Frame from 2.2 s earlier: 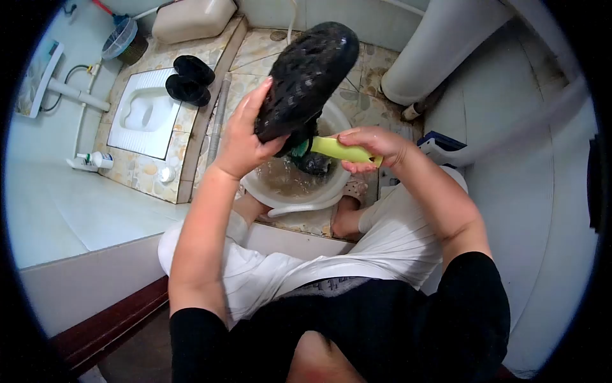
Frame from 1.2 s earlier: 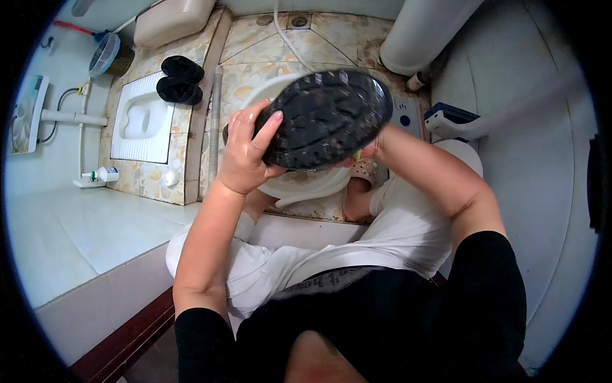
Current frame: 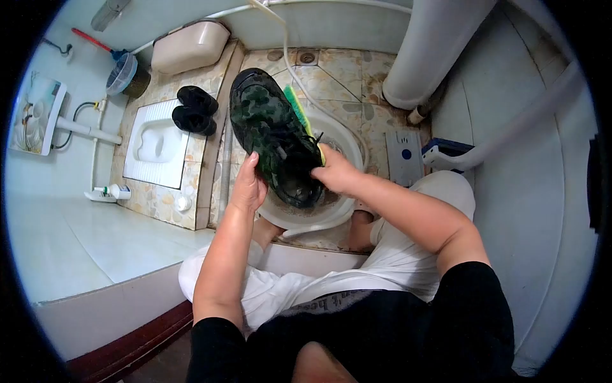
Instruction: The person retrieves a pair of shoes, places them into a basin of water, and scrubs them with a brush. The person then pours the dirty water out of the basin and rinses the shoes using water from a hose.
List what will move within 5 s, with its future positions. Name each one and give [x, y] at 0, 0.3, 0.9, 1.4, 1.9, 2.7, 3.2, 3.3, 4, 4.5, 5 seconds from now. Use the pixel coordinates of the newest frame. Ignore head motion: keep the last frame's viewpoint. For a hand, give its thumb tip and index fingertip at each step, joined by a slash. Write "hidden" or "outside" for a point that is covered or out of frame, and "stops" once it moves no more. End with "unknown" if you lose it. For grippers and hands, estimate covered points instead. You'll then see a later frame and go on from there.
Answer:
yellow-green scrub brush: [302, 119] [302, 128] [293, 170] [292, 176] [305, 150] [324, 162] [310, 159] [313, 163] [303, 180] [324, 149] [306, 190]
dark camouflage sneaker: [275, 137] [292, 157] [285, 178] [287, 183] [288, 180] [277, 177] [269, 171] stops
dark camouflage sneaker: [320, 177] [320, 177] [320, 177] [320, 177] [320, 177] [320, 177] [320, 177] [319, 179] [313, 196] [314, 194] [322, 193]
left hand: [254, 150]/[266, 139] [293, 177]/[286, 165] [287, 200]/[283, 198] [294, 202]/[292, 201] [281, 194]/[273, 190] [278, 197]/[270, 188] [307, 170]/[312, 183] [308, 179]/[309, 188] [293, 200]/[301, 204] [294, 200]/[300, 206] [297, 199]/[306, 201]
right hand: [311, 170]/[308, 154] [316, 167]/[314, 152] [310, 191]/[310, 185] [311, 191]/[309, 182] [311, 176]/[316, 174] [325, 181]/[333, 179] [318, 186]/[322, 184] [313, 185]/[313, 183] [315, 190]/[313, 179] [331, 156]/[335, 154] [324, 200]/[318, 190]

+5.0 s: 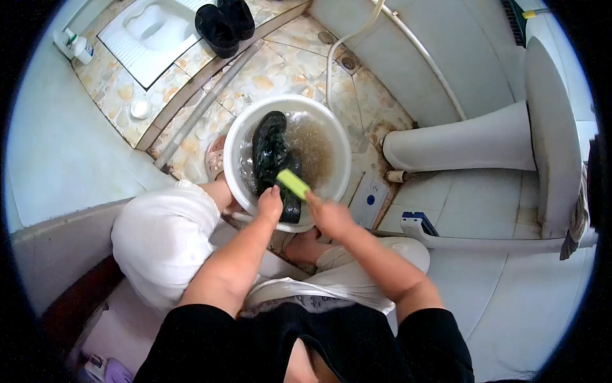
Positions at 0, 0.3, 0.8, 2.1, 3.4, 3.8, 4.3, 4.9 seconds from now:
yellow-green scrub brush: [297, 187] [294, 175] [307, 150] [292, 174] [325, 159] [291, 157] [313, 149] [283, 162]
dark camouflage sneaker: [290, 190] [289, 191] [288, 184] [273, 177] [279, 163] [273, 156] [273, 159] [278, 156]
left hand: [274, 185]/[278, 191] [274, 186]/[279, 192] [276, 186]/[278, 194] [248, 174]/[253, 175] [242, 156]/[254, 152] [243, 160]/[250, 152] [248, 167]/[250, 156] [251, 157]/[256, 149]
right hand: [312, 207]/[308, 193] [307, 195]/[304, 183] [309, 164]/[309, 159] [305, 195]/[301, 183] [320, 173]/[323, 170] [295, 188]/[296, 173] [314, 168]/[316, 157] [292, 191]/[293, 174]

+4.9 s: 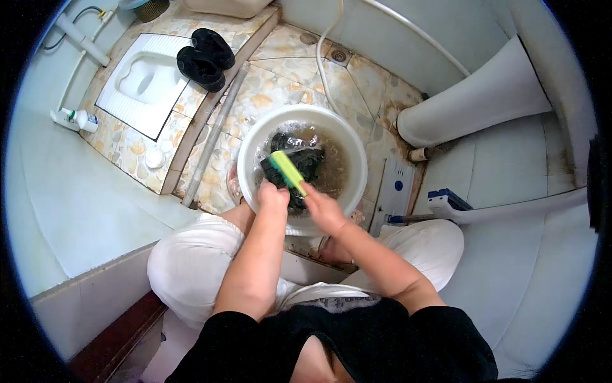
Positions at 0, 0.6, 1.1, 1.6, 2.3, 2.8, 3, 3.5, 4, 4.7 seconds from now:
yellow-green scrub brush: [291, 174] [299, 165] [340, 167] [333, 155] [328, 144] [317, 150] [307, 153] [324, 147] [318, 160] [252, 163]
left hand: [265, 176]/[268, 167] [268, 168]/[270, 165] [254, 185]/[258, 176] [252, 163]/[264, 170] [254, 174]/[265, 188] [282, 200]/[285, 200] [281, 197]/[286, 193] [284, 200]/[283, 194] [290, 195]/[293, 193] [278, 180]/[268, 176]
right hand: [306, 200]/[303, 183] [320, 196]/[314, 177] [343, 184]/[345, 176] [334, 166]/[337, 159] [330, 157]/[332, 151] [325, 169]/[322, 163] [316, 170]/[316, 164] [325, 165]/[327, 158] [304, 181]/[323, 172] [250, 172]/[257, 169]

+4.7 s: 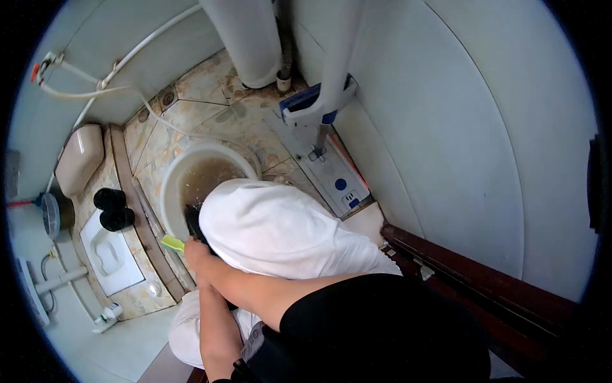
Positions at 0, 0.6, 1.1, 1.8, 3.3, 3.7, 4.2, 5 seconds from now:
yellow-green scrub brush: [175, 244] [133, 234] [135, 236] [158, 217] [192, 200] [206, 224] [189, 228] [159, 235]
dark camouflage sneaker: [194, 222] hidden hidden hidden [205, 226] [195, 233] [142, 227] [152, 234]
left hand: [197, 237]/[194, 238] [180, 246]/[177, 246] [189, 245]/[186, 242] [184, 248]/[185, 238] [195, 225]/[195, 231] [182, 227]/[183, 232] [128, 258]/[127, 261] [147, 245]/[160, 220]
right hand: [179, 250]/[182, 243] [156, 258]/[157, 242] [153, 248]/[153, 243] [169, 239]/[177, 216] [206, 206]/[205, 193] [221, 222]/[213, 210] [171, 225]/[172, 220] [162, 236]/[161, 225]

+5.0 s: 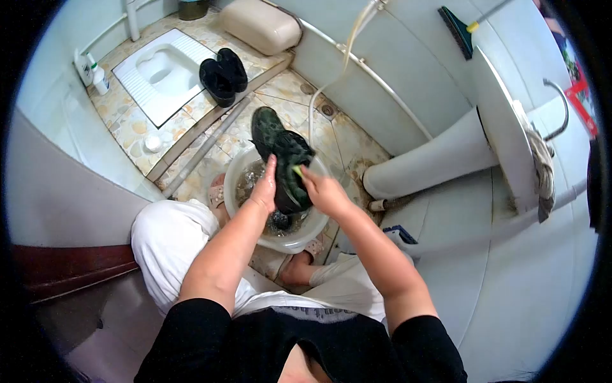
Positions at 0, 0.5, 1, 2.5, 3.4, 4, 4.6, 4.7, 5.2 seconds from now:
yellow-green scrub brush: [299, 172] [305, 196] [312, 201] [295, 181] [327, 161] [316, 175] [302, 190] [300, 193] [301, 197]
dark camouflage sneaker: [282, 158] [281, 147] [311, 154] [279, 174] [285, 188] [291, 180] [300, 186] [286, 181] [286, 185]
left hand: [273, 155]/[295, 163] [275, 153]/[279, 151] [306, 177]/[292, 141] [276, 198]/[257, 178] [282, 189]/[277, 184] [289, 184]/[297, 186] [298, 185]/[305, 188] [277, 174]/[290, 179] [282, 178]/[291, 183]
right hand: [307, 180]/[306, 172] [317, 205]/[309, 196] [324, 215]/[318, 205] [308, 202]/[303, 191] [328, 185]/[325, 185] [306, 200]/[302, 194] [307, 190]/[303, 184] [309, 207]/[301, 200] [309, 208]/[301, 200]

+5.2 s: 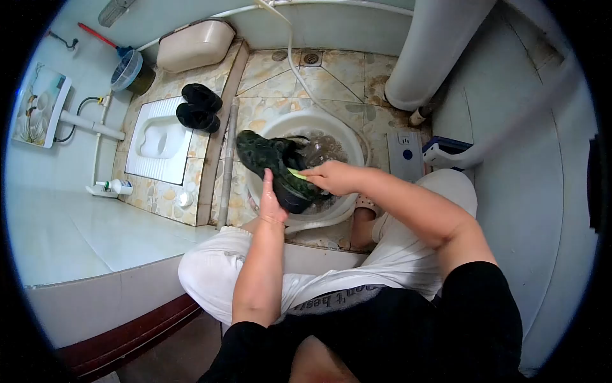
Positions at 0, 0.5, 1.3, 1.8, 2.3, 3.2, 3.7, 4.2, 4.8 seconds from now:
yellow-green scrub brush: [297, 174] [317, 188] [307, 120] [325, 104] [331, 153] [316, 146] [312, 154] [312, 134] [336, 142]
dark camouflage sneaker: [315, 182] [315, 182] [315, 182] [315, 182] [325, 176] [308, 166] [310, 166] [308, 150] [326, 162]
dark camouflage sneaker: [280, 170] [299, 148] [251, 159] [281, 170] [289, 166] [279, 170] [291, 162] [267, 160] [283, 180]
left hand: [268, 169]/[287, 164] [299, 177]/[274, 146] [244, 175]/[260, 157] [289, 175]/[263, 171] [300, 184]/[273, 176] [293, 178]/[270, 178] [303, 184]/[275, 176] [284, 176]/[249, 174] [291, 192]/[264, 190]
right hand: [309, 182]/[301, 177] [326, 192]/[318, 192] [327, 137]/[327, 142] [327, 127]/[334, 130] [333, 172]/[340, 170] [307, 171]/[315, 166] [321, 179]/[327, 155] [314, 168]/[324, 139] [330, 176]/[348, 148]

